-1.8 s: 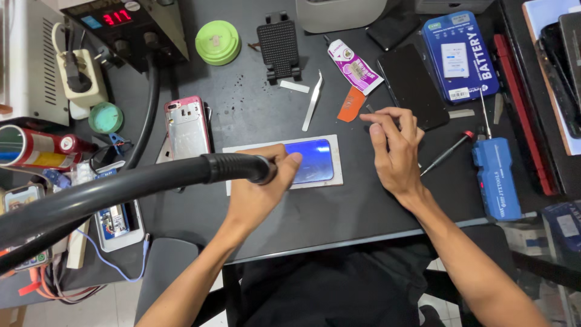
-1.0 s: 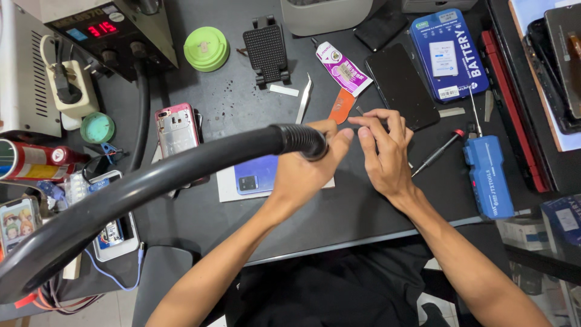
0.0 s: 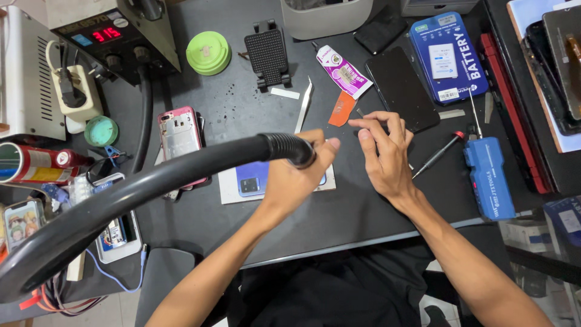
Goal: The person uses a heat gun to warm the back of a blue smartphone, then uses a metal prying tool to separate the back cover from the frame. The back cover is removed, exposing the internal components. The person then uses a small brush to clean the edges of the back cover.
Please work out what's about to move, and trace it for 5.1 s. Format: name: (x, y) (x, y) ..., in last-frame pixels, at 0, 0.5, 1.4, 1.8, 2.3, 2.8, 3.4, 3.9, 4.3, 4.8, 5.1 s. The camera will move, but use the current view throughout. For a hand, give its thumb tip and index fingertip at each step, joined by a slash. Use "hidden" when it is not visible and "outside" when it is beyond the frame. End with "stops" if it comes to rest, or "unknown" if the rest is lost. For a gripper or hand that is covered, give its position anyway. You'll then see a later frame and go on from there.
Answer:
black hot air gun with hose: (303, 155) (309, 150) (246, 129) (193, 143) (196, 184) (275, 169) (306, 126) (248, 130) (196, 138) (194, 161) (198, 163)
left hand: (338, 142)/(312, 167) (344, 137)/(317, 162) (276, 112)/(259, 143) (223, 122)/(213, 151) (228, 165)/(219, 193) (308, 157)/(286, 182) (339, 111)/(326, 136) (280, 116)/(254, 143) (225, 120)/(211, 150) (225, 145)/(205, 173) (229, 145)/(211, 174)
right hand: (363, 133)/(352, 124) (362, 132)/(352, 124) (363, 131)/(352, 124) (363, 131)/(352, 124) (362, 130)/(352, 123) (361, 132)/(352, 123) (360, 133)/(351, 124) (358, 129)/(348, 123) (356, 129)/(347, 123) (328, 147)/(330, 130) (284, 207)/(271, 172)

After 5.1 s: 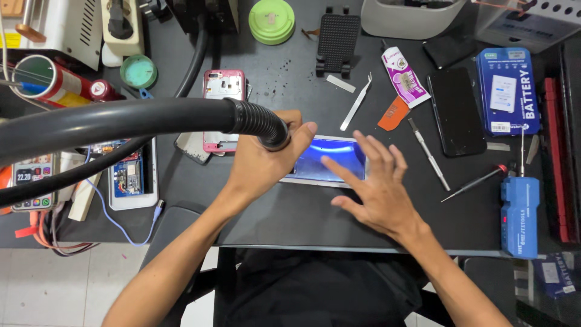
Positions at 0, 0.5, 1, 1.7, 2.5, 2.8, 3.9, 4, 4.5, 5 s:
black hot air gun with hose: (277, 137) (302, 142) (375, 154) (386, 123) (294, 116) (266, 128) (328, 169) (341, 170) (389, 169) (397, 122)
left hand: (316, 127)/(287, 152) (339, 134)/(307, 157) (413, 156)/(379, 171) (422, 117)/(397, 140) (328, 106)/(303, 131) (302, 115)/(276, 141) (364, 164)/(335, 183) (378, 165)/(346, 184) (428, 170)/(389, 182) (432, 125)/(395, 141)
right hand: (331, 202)/(326, 163) (395, 155)/(401, 135) (420, 148)/(427, 152) (418, 153)/(423, 153) stops

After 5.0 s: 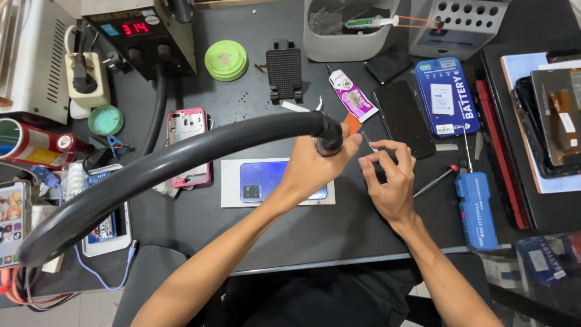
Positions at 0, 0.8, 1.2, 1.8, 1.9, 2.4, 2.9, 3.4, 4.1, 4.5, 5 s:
black hot air gun with hose: (330, 140) (238, 139) (166, 157) (183, 159) (188, 159) (284, 176) (324, 170) (305, 182) (152, 127) (101, 38) (147, 11)
left hand: (360, 139)/(331, 157) (273, 126)/(247, 150) (206, 138)/(189, 169) (224, 142)/(201, 170) (230, 140)/(208, 169) (318, 168)/(296, 188) (357, 165)/(339, 181) (340, 175)/(313, 195) (175, 99)/(181, 127) (93, 50)/(118, 61) (145, 5)/outside
right hand: (361, 161)/(366, 161) (348, 169)/(355, 160) (311, 209)/(320, 158) (310, 209)/(324, 161) (311, 215)/(326, 162) (356, 169)/(351, 155) (359, 170)/(353, 158) (357, 168)/(351, 156) (357, 167)/(351, 155) (353, 167)/(349, 155) (350, 169)/(346, 158)

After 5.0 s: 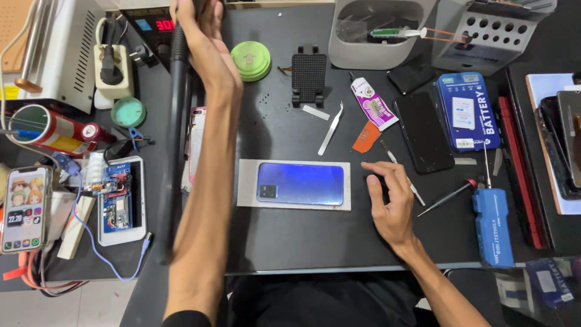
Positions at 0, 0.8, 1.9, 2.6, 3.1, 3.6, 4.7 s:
black hot air gun with hose: (184, 9) (215, 23) stops
blue smartphone: (300, 184) (300, 184) (295, 180) (296, 180) (327, 165) (324, 168) (319, 169)
thin flat metal prying blade: (316, 112) (316, 112) (311, 111) (369, 146) (382, 154) (381, 155) (362, 181)
left hand: (182, 2)/outside (212, 54)/(266, 35) (306, 210)/(319, 156) (302, 206)/(332, 155) (334, 191)/(341, 135) (333, 193)/(342, 159) (332, 191)/(331, 163)
right hand: (370, 177)/(366, 166) (409, 167)/(410, 157) (316, 124)/(326, 117) (368, 153)/(373, 151) (380, 166)/(390, 165) (382, 160)/(393, 158) (376, 200)/(379, 187)

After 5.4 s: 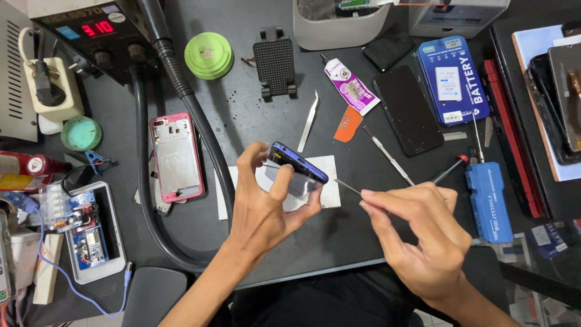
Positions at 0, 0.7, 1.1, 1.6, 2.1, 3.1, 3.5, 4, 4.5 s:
blue smartphone: (292, 174) (302, 182) (286, 177) (287, 170) (289, 169) (287, 171) (287, 173) stops
thin flat metal prying blade: (350, 188) (341, 197) (346, 193) (335, 195) (326, 198) (317, 196) (318, 196) (313, 193) (316, 199)
left hand: (316, 191)/(292, 161) (324, 200)/(299, 182) (312, 195)/(294, 167) (314, 191)/(294, 168) (306, 189)/(296, 166) (303, 194)/(292, 166) (302, 200)/(292, 164) (294, 210)/(292, 165) (287, 222)/(290, 166)
right hand: (367, 204)/(373, 195) (365, 216)/(361, 202) (368, 203)/(365, 188) (346, 209)/(351, 197) (335, 209)/(340, 200) (321, 206)/(327, 197) (324, 204)/(328, 195) (322, 205)/(320, 196) (324, 207)/(321, 200)

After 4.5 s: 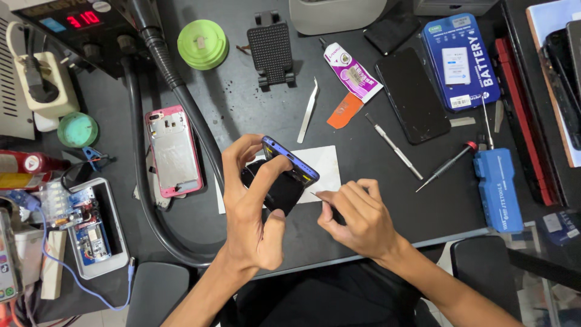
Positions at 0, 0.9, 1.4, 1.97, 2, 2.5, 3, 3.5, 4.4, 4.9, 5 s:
blue smartphone: (284, 173) (283, 176) (282, 176) (279, 175) (277, 175) (267, 173) (281, 176) (266, 188) (274, 170) (282, 172) (283, 172)
thin flat metal prying blade: (316, 194) (314, 192) (311, 196) (338, 151) (339, 151) hidden hidden hidden (344, 161) (349, 161) (349, 161)
left hand: (283, 222)/(285, 162) (277, 221)/(285, 166) (270, 219)/(284, 166) (265, 211)/(276, 161) (263, 210)/(273, 162) (249, 200)/(257, 163) (255, 203)/(272, 175) (263, 193)/(277, 166) (306, 187)/(272, 160) (269, 175)/(257, 141) (266, 175)/(254, 142)
right hand: (325, 203)/(321, 195) (322, 203)/(319, 195) (318, 208)/(313, 198) (340, 180)/(336, 155) (337, 183)/(334, 156) (300, 211)/(282, 135) (292, 217)/(279, 142) (303, 191)/(302, 176) (359, 162)/(364, 153) (355, 170)/(361, 162) (356, 170)/(362, 162)

